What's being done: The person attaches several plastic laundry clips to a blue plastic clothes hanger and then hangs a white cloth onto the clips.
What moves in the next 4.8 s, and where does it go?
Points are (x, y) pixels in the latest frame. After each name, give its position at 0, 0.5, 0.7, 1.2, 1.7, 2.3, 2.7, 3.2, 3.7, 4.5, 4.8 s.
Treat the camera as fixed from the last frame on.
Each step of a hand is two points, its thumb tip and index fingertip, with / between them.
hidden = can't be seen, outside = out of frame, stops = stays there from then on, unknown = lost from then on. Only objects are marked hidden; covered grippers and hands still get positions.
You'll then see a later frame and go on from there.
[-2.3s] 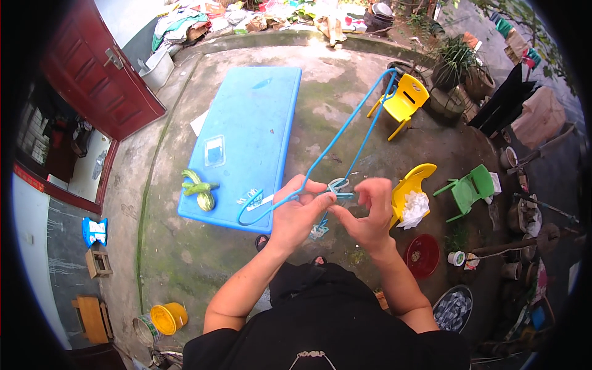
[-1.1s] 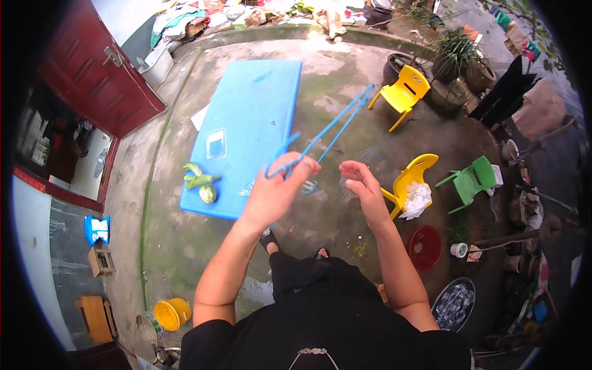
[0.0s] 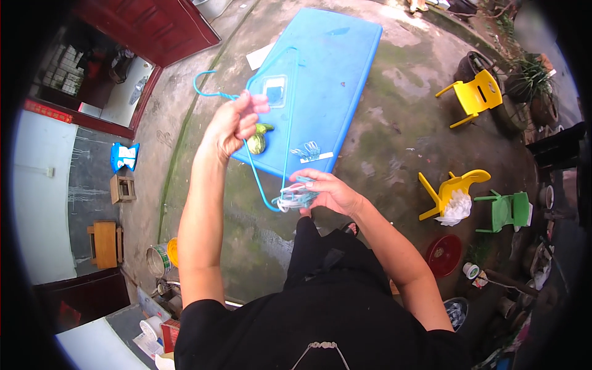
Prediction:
blue plastic clothes hanger: (270, 120) (248, 128) (244, 142) (259, 173) (270, 171) (278, 167) (292, 170) (324, 173) (347, 164) (375, 166) (380, 171)
teal laundry clip with white loop: (314, 150) (314, 150) (314, 150) (320, 160) (323, 163) (336, 153) (313, 166) (355, 174) (378, 188) (388, 203) (381, 209)
left hand: (248, 91)/(264, 101) (248, 128)/(258, 138) (243, 146)/(253, 156) (261, 177)/(269, 185) (269, 178)/(277, 187) (277, 175)/(286, 181) (309, 184)/(305, 174) (337, 179)/(339, 180) (364, 191)/(365, 182) (378, 211)/(380, 193) (375, 213)/(376, 199)
right hand: (308, 180)/(294, 179) (346, 171)/(339, 175) (343, 177)/(336, 181) (328, 165)/(330, 160) (330, 173)/(335, 169) (345, 163)/(350, 161) (323, 181)/(324, 167) (371, 179)/(369, 170) (374, 209)/(388, 179) (397, 206)/(399, 202) (400, 210)/(402, 205)

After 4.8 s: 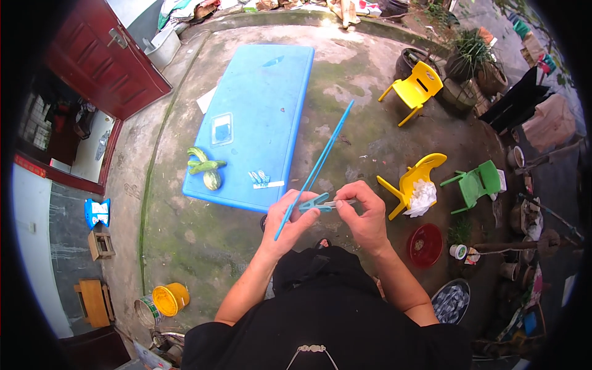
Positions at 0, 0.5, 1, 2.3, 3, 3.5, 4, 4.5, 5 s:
blue plastic clothes hanger: (313, 173) (300, 172) (308, 173) (338, 176) (342, 181) (342, 178) (348, 181) (352, 187) (356, 195)
teal laundry clip with white loop: (316, 203) (320, 205) (325, 212) (327, 211) (329, 212) (329, 209) (333, 209) (342, 210) (353, 206)
left hand: (317, 212)/(315, 199) (320, 210)/(319, 201) (322, 214)/(323, 210) (327, 215)/(318, 193) (330, 220)/(327, 203) (331, 216)/(328, 199) (336, 215)/(332, 196) (343, 225)/(336, 196) (340, 221)/(330, 201)
right hand: (341, 203)/(341, 197) (341, 203)/(342, 195) (348, 202)/(356, 194) (359, 209)/(345, 205) (348, 203)/(344, 196) (345, 204)/(339, 194) (343, 216)/(341, 195) (350, 212)/(349, 198) (362, 206)/(360, 190)

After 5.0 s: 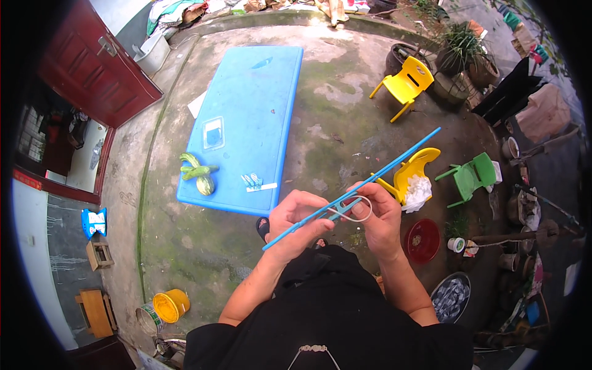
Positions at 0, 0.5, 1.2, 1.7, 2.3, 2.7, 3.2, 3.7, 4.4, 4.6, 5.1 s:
blue plastic clothes hanger: (347, 195) (328, 170) (293, 162) (294, 171) (295, 170) (308, 171) (299, 167) (323, 175) (319, 170) (318, 165) (325, 168)
teal laundry clip with white loop: (344, 207) (339, 192) (348, 192) (336, 194) (320, 198) (329, 206) (321, 207) (323, 199) (328, 187) (326, 183) (330, 180)
left hand: (332, 222)/(321, 203) (319, 203)/(308, 193) (286, 185)/(284, 176) (296, 185)/(290, 183) (288, 176)/(293, 175) (300, 194)/(296, 186) (296, 182)/(298, 176) (314, 201)/(316, 191) (306, 183)/(304, 183) (311, 182)/(309, 180) (315, 187)/(314, 182)
right hand: (354, 207)/(351, 190) (350, 204)/(356, 177) (350, 202)/(358, 181) (343, 195)/(343, 177) (322, 201)/(314, 191) (332, 210)/(325, 194) (325, 207)/(307, 182) (320, 194)/(309, 177) (338, 196)/(332, 188) (333, 189)/(332, 180) (334, 187)/(335, 176)

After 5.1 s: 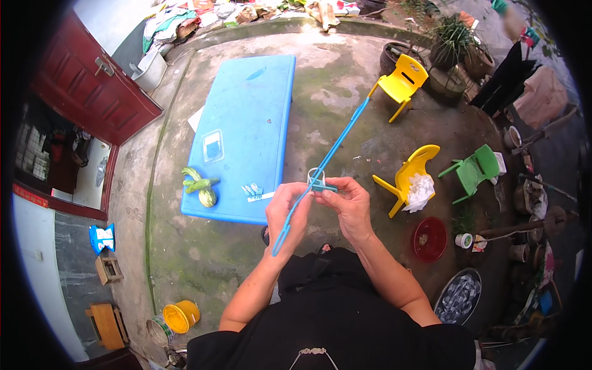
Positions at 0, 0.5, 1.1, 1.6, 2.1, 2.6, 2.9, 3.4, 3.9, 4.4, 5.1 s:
blue plastic clothes hanger: (316, 174) (310, 172) (317, 175) (323, 189) (314, 191) (317, 186) (321, 190) (322, 192) (335, 195) (326, 190) (320, 187)
teal laundry clip with white loop: (322, 186) (320, 190) (327, 189) (339, 189) (327, 205) (326, 205) (329, 205) (331, 201) (326, 198) (324, 188) (322, 190)
left hand: (308, 193)/(306, 189) (304, 189)/(304, 181) (322, 212)/(318, 181) (298, 250)/(315, 185) (313, 199)/(318, 195) (311, 194)/(314, 198) (311, 195)/(312, 202) (313, 197)/(321, 194) (322, 207)/(319, 191) (308, 197)/(312, 194) (308, 197)/(306, 195)
right hand: (326, 192)/(327, 182) (324, 196)/(326, 185) (331, 196)/(333, 181) (344, 195)/(341, 181) (333, 211)/(328, 196) (333, 211)/(331, 200) (337, 211)/(334, 199) (337, 208)/(336, 196) (337, 204)/(335, 193) (332, 197)/(334, 185) (331, 197)/(333, 185)

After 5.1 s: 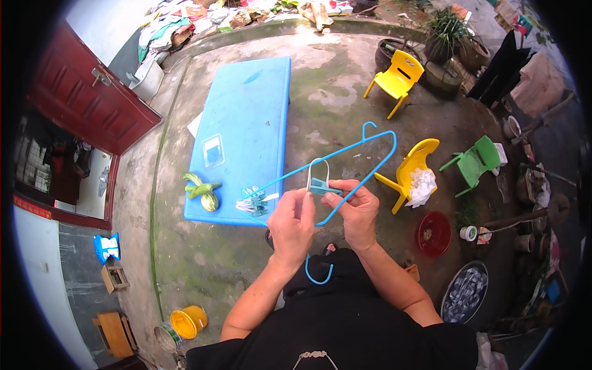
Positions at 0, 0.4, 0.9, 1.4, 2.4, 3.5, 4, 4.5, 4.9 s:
blue plastic clothes hanger: (319, 185) (318, 186) (319, 188) (327, 193) (326, 194) (321, 189) (304, 187) (329, 197) (328, 197)
left hand: (308, 196)/(306, 194) (309, 199)/(307, 199) (314, 201)/(311, 201) (319, 198)/(316, 189) (313, 195)/(313, 195) (310, 200)/(310, 190) (315, 208)/(311, 191) stops

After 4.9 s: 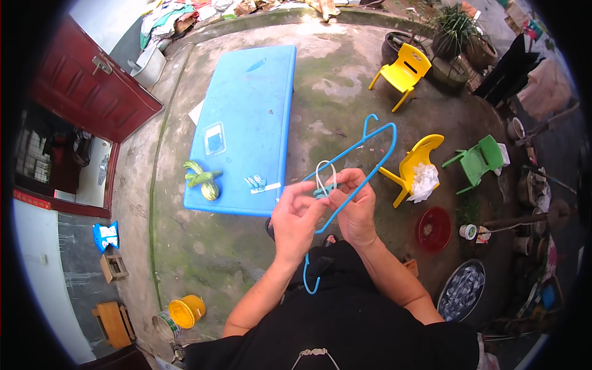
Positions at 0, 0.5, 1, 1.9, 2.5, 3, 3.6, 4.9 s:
blue plastic clothes hanger: (333, 190) (326, 189) (326, 191) (333, 189) (365, 196) (373, 198) (435, 234) (512, 248)
teal laundry clip with white loop: (324, 191) (313, 191) (320, 192) (327, 190) (359, 188) (370, 210) hidden hidden
left hand: (322, 199)/(314, 187) (313, 202)/(306, 194) (315, 201)/(311, 196) (317, 194)/(311, 204) (353, 195)/(340, 201) (371, 194)/(356, 200) (443, 225)/(424, 237) (518, 240)/(513, 244)
right hand: (331, 193)/(337, 180) (317, 198)/(323, 179) (333, 195)/(333, 194) (356, 176)/(355, 173) (366, 191)/(372, 184) (360, 216)/(383, 188) (392, 243)/(424, 230) (474, 233)/(479, 227)

